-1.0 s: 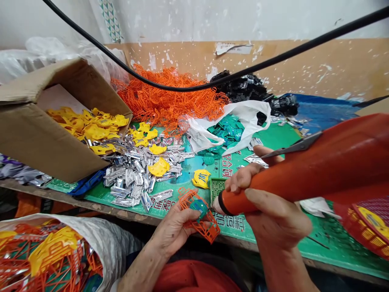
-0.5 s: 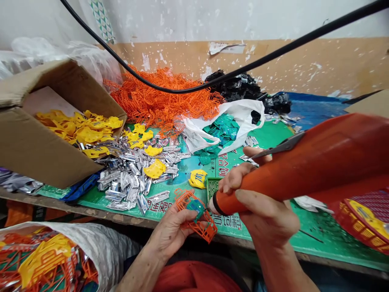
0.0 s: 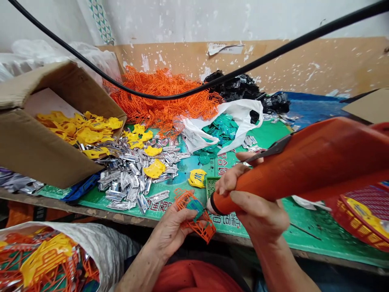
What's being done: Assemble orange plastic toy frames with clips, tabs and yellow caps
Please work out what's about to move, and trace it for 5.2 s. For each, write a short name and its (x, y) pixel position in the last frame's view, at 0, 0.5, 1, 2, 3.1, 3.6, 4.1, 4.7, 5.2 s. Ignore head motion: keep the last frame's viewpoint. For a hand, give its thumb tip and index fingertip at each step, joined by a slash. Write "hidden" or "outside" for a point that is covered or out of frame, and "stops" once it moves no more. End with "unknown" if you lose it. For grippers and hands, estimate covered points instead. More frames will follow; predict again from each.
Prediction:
orange electric screwdriver: hidden hidden (285, 154) (274, 155) hidden hidden hidden (342, 133) (327, 111)
orange toy frame with teal insert: (194, 214) (195, 215) (194, 211) (195, 210) (194, 211) (194, 210) (194, 210) (193, 214) (187, 219)
left hand: (198, 212)/(194, 193) (198, 212)/(194, 194) (197, 211)/(193, 192) (197, 207)/(194, 192) (196, 205)/(197, 192) (196, 205)/(195, 192) (197, 205)/(196, 193) (196, 209)/(195, 198) (190, 207)/(186, 193)
right hand: (231, 191)/(241, 157) (236, 193)/(247, 160) (237, 168)/(246, 153) (231, 168)/(239, 162) (227, 193)/(240, 155) (224, 195)/(237, 155) (216, 197)/(227, 162) (257, 157)/(267, 144) (277, 139)/(313, 124)

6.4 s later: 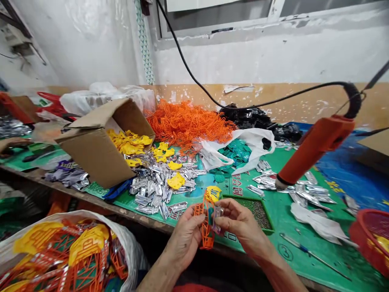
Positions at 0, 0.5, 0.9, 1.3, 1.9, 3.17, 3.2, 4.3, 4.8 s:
orange toy frame with teal insert: (207, 222) (206, 216) (208, 214) (219, 216) (230, 226) (226, 222) (226, 222) (228, 223) (232, 222)
silver plastic clip: (217, 217) (216, 215) (213, 219) (225, 227) (231, 243) (233, 236) (233, 236) hidden hidden
left hand: (208, 214)/(206, 205) (210, 219)/(213, 208) (213, 229)/(219, 214) (216, 238)/(226, 229) (221, 249)/(232, 242) (224, 248)/(233, 237) (224, 248)/(233, 237) (218, 240)/(225, 233) (217, 232)/(227, 233)
right hand: (215, 219)/(215, 208) (214, 218)/(215, 215) (217, 225)/(216, 216) (227, 240)/(225, 235) (229, 249)/(231, 230) (235, 246)/(231, 247) (235, 246)/(231, 247) (239, 243)/(233, 244) (244, 248)/(237, 244)

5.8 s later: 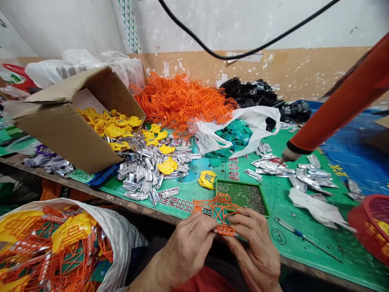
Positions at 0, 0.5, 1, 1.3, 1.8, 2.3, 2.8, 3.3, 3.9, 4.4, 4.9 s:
orange toy frame with teal insert: (219, 213) (220, 222) (222, 221) (222, 221) (221, 219) (226, 220) (225, 217) (224, 219) (226, 217) (227, 217) (227, 220)
silver plastic clip: (221, 231) (223, 240) (227, 242) (229, 243) (231, 239) (234, 242) hidden hidden hidden hidden (229, 242)
left hand: (211, 231)/(222, 229) (214, 235)/(225, 246) (211, 239)/(225, 248) (210, 247)/(227, 252) (214, 246)/(226, 254) (221, 242)/(232, 247) (219, 238)/(233, 247) (219, 243)/(228, 242) (219, 238)/(230, 249) (221, 238)/(232, 246) (214, 234)/(229, 238)
right hand: (228, 231)/(229, 231) (225, 236)/(228, 237) (225, 235)/(228, 237) (229, 237)/(230, 239) (230, 236)/(233, 236) (232, 237)/(237, 237) (233, 237)/(226, 233) (229, 240)/(224, 241) (230, 238)/(224, 236) (231, 237)/(226, 237) (238, 239)/(239, 237)

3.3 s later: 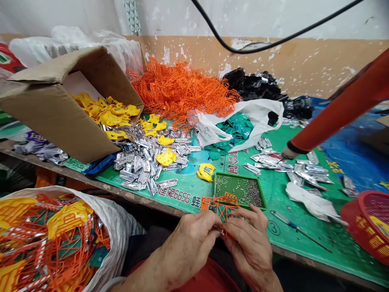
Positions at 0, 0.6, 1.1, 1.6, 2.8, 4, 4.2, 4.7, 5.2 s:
silver plastic clip: hidden hidden hidden (227, 232) (228, 227) (222, 225) stops
left hand: (216, 232)/(225, 232) (217, 228)/(227, 238) (219, 227)/(230, 235) (212, 224)/(227, 228) (213, 220)/(227, 221) (210, 218)/(221, 217) (210, 217)/(221, 216) (208, 217)/(221, 219) (210, 218)/(222, 223)
right hand: (226, 230)/(221, 231) (227, 228)/(222, 226) (229, 227)/(223, 227) (236, 229)/(236, 227) (238, 229)/(237, 231) (231, 230)/(230, 231) (232, 230)/(230, 231) (229, 227)/(229, 223) (227, 227)/(224, 230)

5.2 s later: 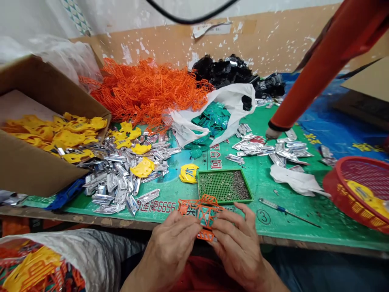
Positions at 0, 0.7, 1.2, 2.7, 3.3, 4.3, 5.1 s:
orange electric screwdriver: (319, 65) (319, 65) hidden (244, 137) (246, 139) (242, 128) (232, 132)
orange toy frame with teal insert: (205, 217) (191, 259) (172, 232) (181, 217) stops
silver plastic clip: (205, 238) (196, 240) (175, 219) (182, 206) (185, 205) stops
left hand: (192, 231)/(206, 233) (203, 243)/(204, 255) (179, 216)/(189, 215) (184, 202)/(190, 211) (188, 201)/(196, 207) (192, 201)/(199, 200) (191, 202)/(199, 200)
right hand: (212, 235)/(210, 239) (198, 234)/(204, 237) unknown

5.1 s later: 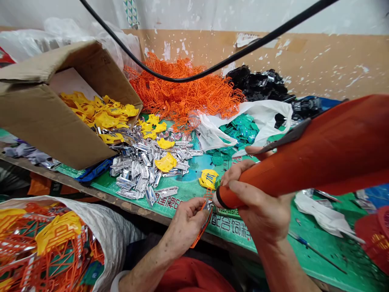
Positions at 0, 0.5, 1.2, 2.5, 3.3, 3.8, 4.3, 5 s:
orange electric screwdriver: (310, 158) (340, 167) (318, 173) (314, 163) (314, 159) (314, 168) (359, 182) outside
orange toy frame with teal insert: (202, 221) (198, 216) (202, 213) (208, 216) (208, 217) (208, 220) (208, 222) (204, 244)
silver plastic clip: (207, 208) (198, 205) (195, 205) (207, 201) (207, 201) (206, 202) (206, 203) (185, 236)
left hand: (215, 208)/(220, 208) (207, 201)/(207, 203) (203, 203)/(195, 204) (210, 198)/(206, 203) (209, 199)/(207, 204) unknown
right hand: (231, 180)/(241, 174) (261, 178)/(283, 155) (246, 187)/(257, 185) (245, 178)/(263, 150) (229, 185)/(243, 162) (216, 194)/(226, 192) (233, 198)/(253, 160) (307, 189)/(371, 163)

